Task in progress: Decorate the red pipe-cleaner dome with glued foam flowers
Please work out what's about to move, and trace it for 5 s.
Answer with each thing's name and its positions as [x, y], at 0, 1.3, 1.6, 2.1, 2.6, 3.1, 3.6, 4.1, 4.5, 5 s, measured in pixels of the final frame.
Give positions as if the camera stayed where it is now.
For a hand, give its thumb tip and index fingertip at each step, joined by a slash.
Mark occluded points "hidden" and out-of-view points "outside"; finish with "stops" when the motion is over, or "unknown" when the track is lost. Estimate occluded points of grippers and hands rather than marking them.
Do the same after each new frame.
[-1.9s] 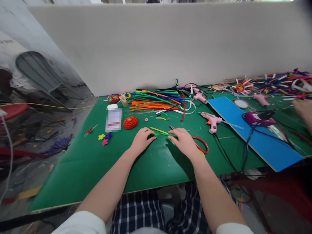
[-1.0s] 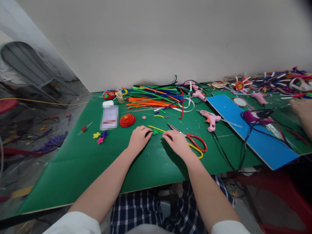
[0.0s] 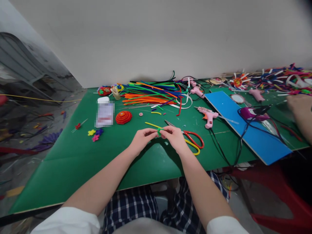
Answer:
left hand: [159, 134]/[158, 133] [156, 133]/[154, 133] [156, 132]/[155, 133] [155, 133]/[152, 133] [155, 131]/[153, 129] [155, 131]/[152, 132] [155, 130]/[155, 131] stops
right hand: [160, 131]/[160, 132] [157, 132]/[156, 133] [157, 132]/[155, 134] [157, 132]/[155, 133] [157, 131]/[155, 131] [156, 132]/[153, 133] [158, 130]/[157, 131] stops

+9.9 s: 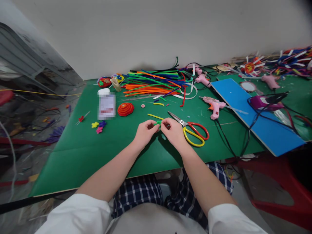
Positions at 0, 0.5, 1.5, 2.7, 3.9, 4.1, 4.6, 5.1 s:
left hand: [160, 125]/[158, 128] [158, 125]/[157, 127] [159, 124]/[157, 125] [159, 123]/[157, 124] [156, 120]/[157, 122] [157, 120]/[157, 122] [160, 125]/[158, 124] [159, 124]/[159, 120]

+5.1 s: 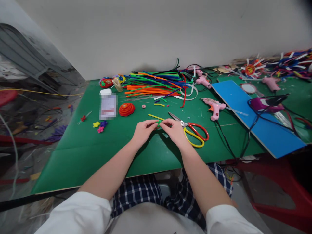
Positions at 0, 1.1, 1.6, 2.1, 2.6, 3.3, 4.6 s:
left hand: [159, 124]/[159, 121] [160, 127]/[156, 118] [158, 122]/[157, 123] [158, 122]/[156, 123] [158, 123]/[157, 125] [159, 124]/[158, 125] [160, 126]/[161, 127]

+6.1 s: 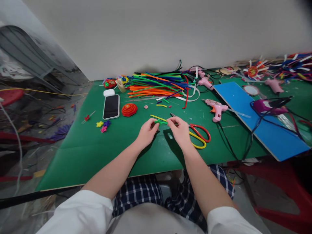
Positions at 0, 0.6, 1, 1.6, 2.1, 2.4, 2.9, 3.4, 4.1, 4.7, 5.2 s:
left hand: [159, 124]/[159, 124] [160, 125]/[162, 124] [161, 126]/[161, 125] [161, 126]/[161, 126] [162, 125]/[161, 123] [161, 126]/[162, 126] [162, 125]/[161, 122] [161, 125]/[161, 124] [161, 126]/[161, 127] [160, 125]/[162, 123] [105, 112]/[105, 103]
right hand: [169, 119]/[167, 121] [164, 125]/[162, 125] [165, 125]/[162, 125] [164, 126]/[162, 126] [165, 124]/[163, 124] [165, 126]/[163, 126] [164, 124]/[162, 126] [163, 126]/[162, 127] [165, 126]/[163, 127] [164, 125]/[162, 126] [162, 126]/[161, 128]

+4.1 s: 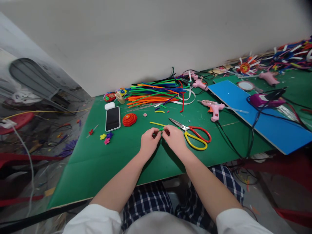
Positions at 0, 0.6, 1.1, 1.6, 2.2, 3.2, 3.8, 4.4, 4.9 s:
small green flower: [161, 129] [161, 130] [160, 132] [157, 135] [156, 136] [155, 137] [151, 139] [110, 139] [110, 139]
left hand: [161, 132]/[161, 133] [159, 131]/[161, 129] [107, 125]/[107, 116] [105, 124]/[105, 115] [119, 115]/[107, 107] [114, 132]/[109, 121] [100, 133]/[95, 125] [93, 137]/[92, 130] [90, 136]/[93, 131]
right hand: [164, 131]/[163, 132] [164, 131]/[162, 132] [161, 132]/[161, 134] [160, 135]/[159, 136] [160, 135]/[159, 137] [159, 137]/[158, 138] [155, 138]/[155, 139] [109, 138]/[109, 137] unknown

